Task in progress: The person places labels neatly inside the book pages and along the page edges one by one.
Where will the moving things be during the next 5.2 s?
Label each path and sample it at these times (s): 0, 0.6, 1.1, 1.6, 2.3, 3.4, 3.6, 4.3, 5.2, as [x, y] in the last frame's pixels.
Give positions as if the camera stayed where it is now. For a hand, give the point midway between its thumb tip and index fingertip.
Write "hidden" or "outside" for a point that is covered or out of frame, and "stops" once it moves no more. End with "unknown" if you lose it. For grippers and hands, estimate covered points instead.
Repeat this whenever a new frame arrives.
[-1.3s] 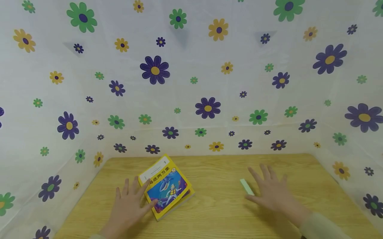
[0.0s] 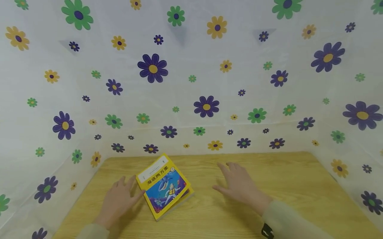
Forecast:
right hand: [208, 171] [195, 171] [189, 174] [186, 179] [185, 182] [185, 188] stops

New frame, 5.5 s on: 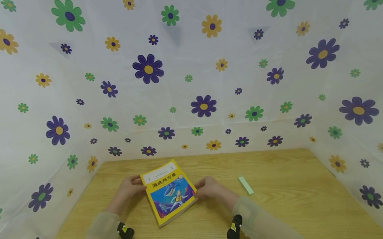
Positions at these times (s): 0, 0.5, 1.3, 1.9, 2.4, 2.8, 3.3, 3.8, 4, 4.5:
yellow paperback book: [169, 192] [176, 191] [191, 191] [199, 190] [203, 191] stops
left hand: [141, 177] [148, 175] [162, 173] [171, 171] [176, 172] [177, 172] [177, 172] [177, 173] [177, 174] [180, 176]
right hand: [188, 188] [194, 187] [208, 190] [215, 194] [218, 200] [218, 203] stops

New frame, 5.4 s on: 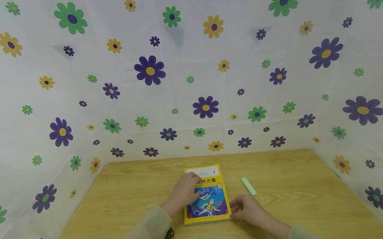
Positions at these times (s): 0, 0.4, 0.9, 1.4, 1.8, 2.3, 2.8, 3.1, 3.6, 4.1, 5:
left hand: [195, 183] [200, 188] [203, 193] stops
right hand: [221, 206] [221, 206] [220, 206] [223, 203] [226, 199] [232, 190] [236, 185] stops

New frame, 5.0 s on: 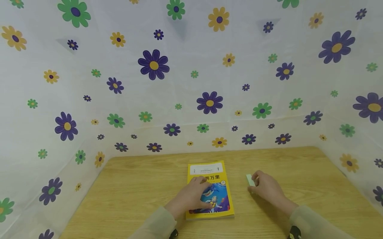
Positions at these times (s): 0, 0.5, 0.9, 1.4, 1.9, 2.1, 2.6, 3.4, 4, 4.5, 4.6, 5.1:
left hand: [206, 191] [205, 191] [206, 191] [207, 192] [206, 194] [206, 195] [207, 198] [206, 203] [206, 204] [203, 197] [202, 196] [200, 193]
right hand: [241, 181] [242, 178] [243, 179] [242, 179] [242, 179] [242, 179] [238, 181] [233, 184] [229, 186] [227, 186] [226, 185] [223, 179]

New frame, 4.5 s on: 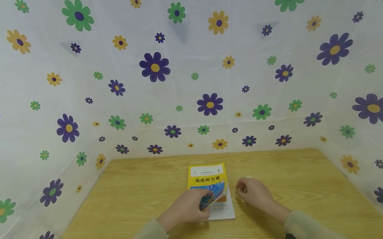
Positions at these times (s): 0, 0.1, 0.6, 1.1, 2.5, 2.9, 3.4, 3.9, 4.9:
yellow paperback book: [209, 191] [210, 191] [209, 191] [209, 191] [208, 190] [208, 190] [207, 189] [205, 190] [201, 190]
left hand: [204, 198] [203, 197] [201, 194] [197, 191] [202, 196] [201, 193] [198, 188] [195, 182] [182, 175]
right hand: [228, 187] [227, 187] [224, 180] [216, 173] [208, 169] [206, 168] [201, 167] [197, 167] [189, 171]

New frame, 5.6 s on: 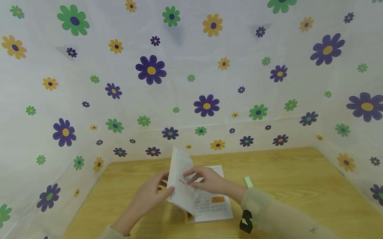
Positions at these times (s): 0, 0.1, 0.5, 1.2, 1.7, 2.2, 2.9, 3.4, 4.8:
left hand: [171, 175] [169, 175] [165, 173] [163, 181] [164, 187] [165, 190] [166, 192] [166, 192] [171, 194]
right hand: [182, 176] [181, 177] [180, 179] [179, 182] [186, 185] [194, 187] [199, 190] [202, 194] [205, 203]

